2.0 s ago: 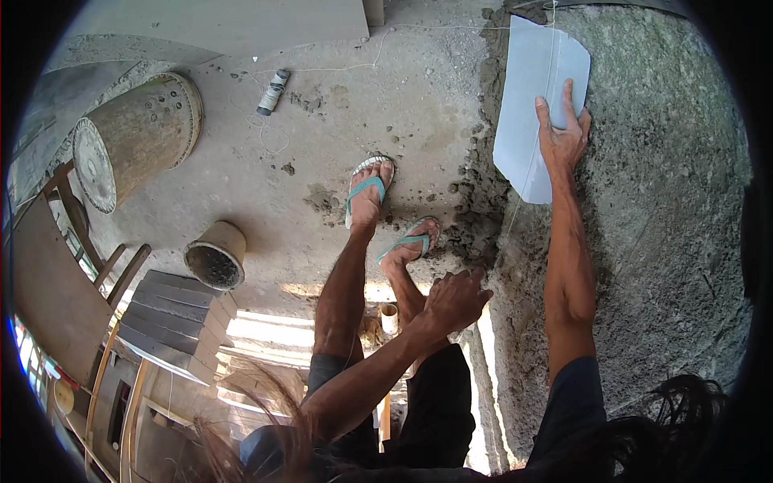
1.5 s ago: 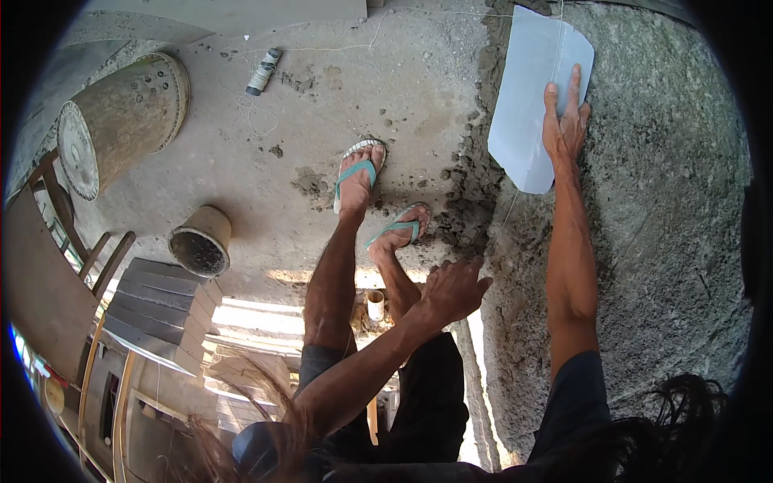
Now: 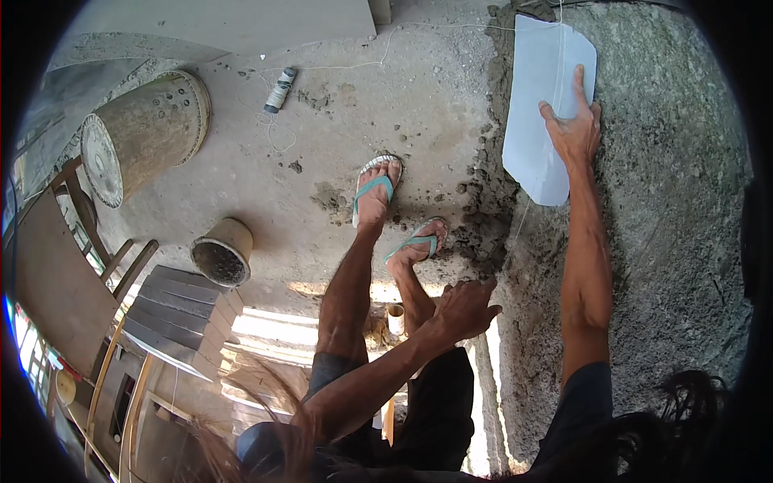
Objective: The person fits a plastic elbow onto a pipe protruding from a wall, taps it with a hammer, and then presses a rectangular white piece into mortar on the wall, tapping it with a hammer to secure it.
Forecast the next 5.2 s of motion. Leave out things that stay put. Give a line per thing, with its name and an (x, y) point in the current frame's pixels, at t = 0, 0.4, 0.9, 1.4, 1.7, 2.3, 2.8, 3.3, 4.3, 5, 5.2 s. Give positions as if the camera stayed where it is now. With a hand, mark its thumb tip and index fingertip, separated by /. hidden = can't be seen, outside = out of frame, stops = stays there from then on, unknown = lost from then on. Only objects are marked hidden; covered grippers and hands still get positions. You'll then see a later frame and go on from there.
white rectangular block: (547, 106) (549, 108) (548, 108) (548, 106) (546, 108) (546, 122) stops
left hand: (498, 309)/(490, 286) (496, 314)/(488, 291) (498, 315)/(491, 292) (501, 315)/(494, 291) (495, 315)/(487, 293) (406, 297)/(398, 279) (307, 363)/(293, 324) (263, 354)/(259, 319) (255, 354)/(245, 309) (246, 350)/(264, 328) (273, 378)/(295, 361)
right hand: (550, 103)/(580, 66) (540, 104)/(580, 69) (532, 107)/(581, 71) (544, 106)/(583, 71) (555, 106)/(594, 83) (439, 348)/(433, 341) (340, 385)/(348, 368) (284, 405)/(280, 388) (257, 401)/(245, 389) (236, 381)/(230, 371) (236, 385)/(231, 373)

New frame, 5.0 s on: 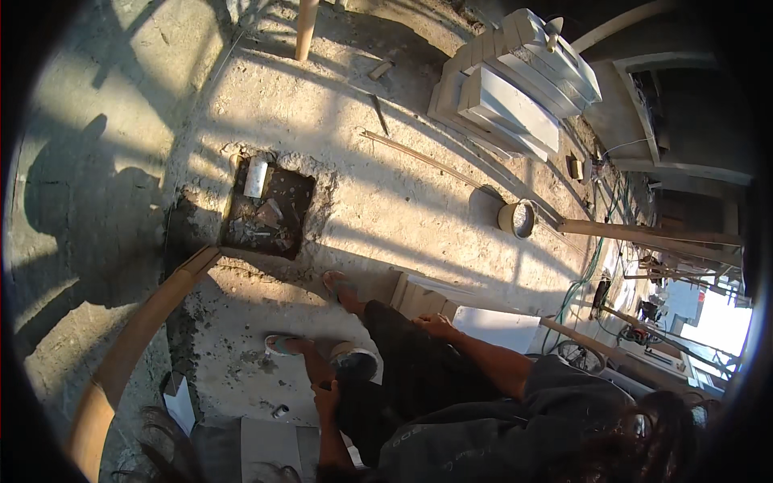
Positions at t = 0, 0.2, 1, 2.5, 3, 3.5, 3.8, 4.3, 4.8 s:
left hand: (335, 379)/(309, 382) (332, 352)/(303, 349) (383, 237)/(367, 251) outside outside outside outside (391, 50)/(380, 64) (377, 180)/(379, 191)
right hand: (414, 319)/(415, 322) (420, 316)/(419, 316) (481, 204)/(475, 208) outside outside outside outside (458, 3)/(463, 8) (393, 7)/(398, 7)

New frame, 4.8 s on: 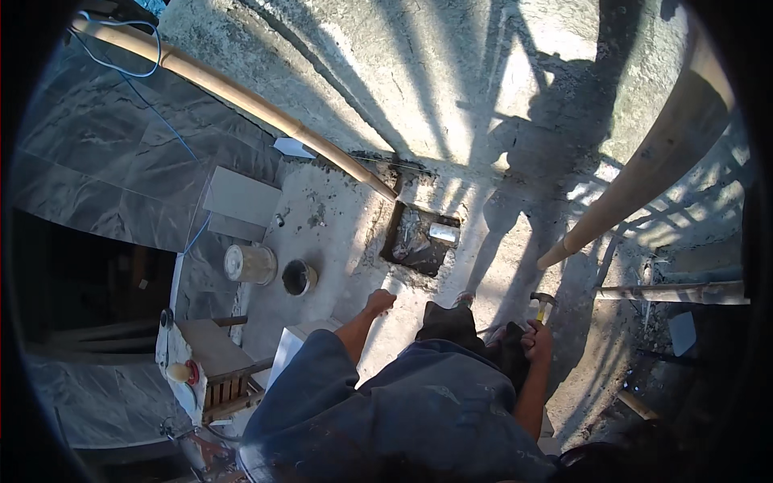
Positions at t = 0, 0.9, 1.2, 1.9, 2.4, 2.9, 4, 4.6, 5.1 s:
yellow-handled claw hammer: (540, 315) (530, 309) (441, 245) (305, 177) (276, 158) (284, 138) (286, 134) (287, 136) (283, 128)
left hand: (395, 298)/(391, 301) (389, 354)/(390, 358) (313, 312)/(319, 316) (305, 287)/(312, 291) (264, 216)/(268, 220) (286, 158)/(285, 165) (299, 139)/(294, 147) stops
right hand: (533, 320)/(534, 324) (520, 309)/(522, 314) (450, 257)/(453, 259) (316, 190)/(319, 188) (284, 166)/(289, 169) (292, 143)/(296, 143) (291, 134)/(295, 133) stops

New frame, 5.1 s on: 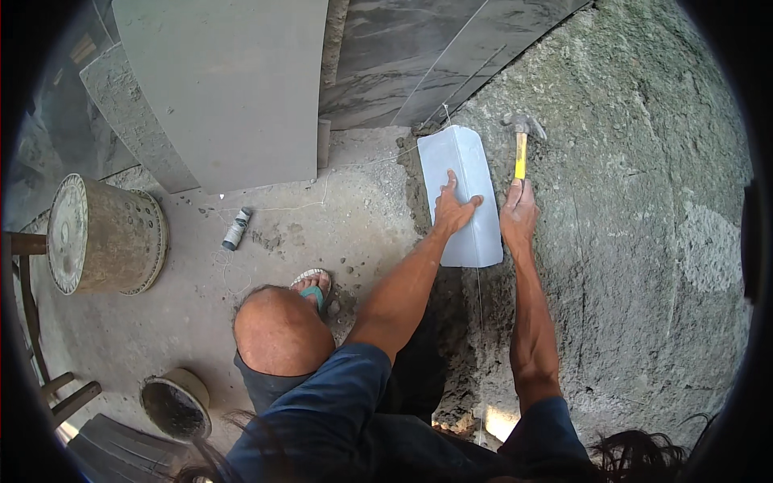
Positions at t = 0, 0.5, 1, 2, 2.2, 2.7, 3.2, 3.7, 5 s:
yellow-handled claw hammer: (521, 159) (493, 162) (547, 199) (512, 146) (496, 163) (513, 193) (541, 223) (507, 274) (507, 150)
left hand: (478, 201)/(443, 173) (482, 200)/(446, 170) (491, 218)/(445, 172) (487, 222)/(443, 176) (489, 219)/(444, 173) (484, 218)/(439, 174) (482, 201)/(439, 170) (484, 198)/(445, 171) (486, 197)/(446, 168)
right hand: (506, 184)/(506, 187) (500, 182)/(501, 187) (529, 220)/(526, 223) (501, 173)/(503, 180) (502, 179)/(504, 187) (511, 217)/(511, 223) (525, 249)/(520, 255) (507, 291)/(506, 295) (507, 168)/(509, 171)

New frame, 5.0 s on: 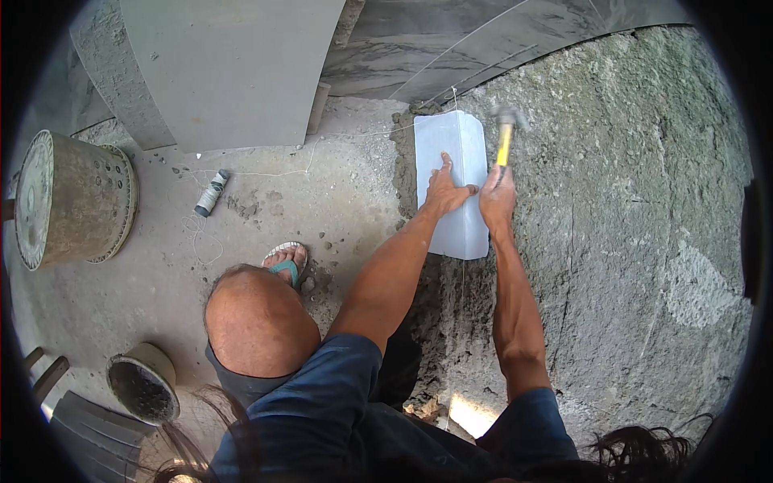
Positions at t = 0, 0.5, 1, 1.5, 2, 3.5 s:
yellow-handled claw hammer: (504, 147) (499, 146) (521, 157) (491, 162) (514, 166) (499, 262)
right hand: (501, 165)/(501, 167) (495, 172)/(495, 177) (506, 180)/(504, 188) (493, 177)/(492, 184) (498, 191)/(496, 196) (492, 281)/(488, 288)

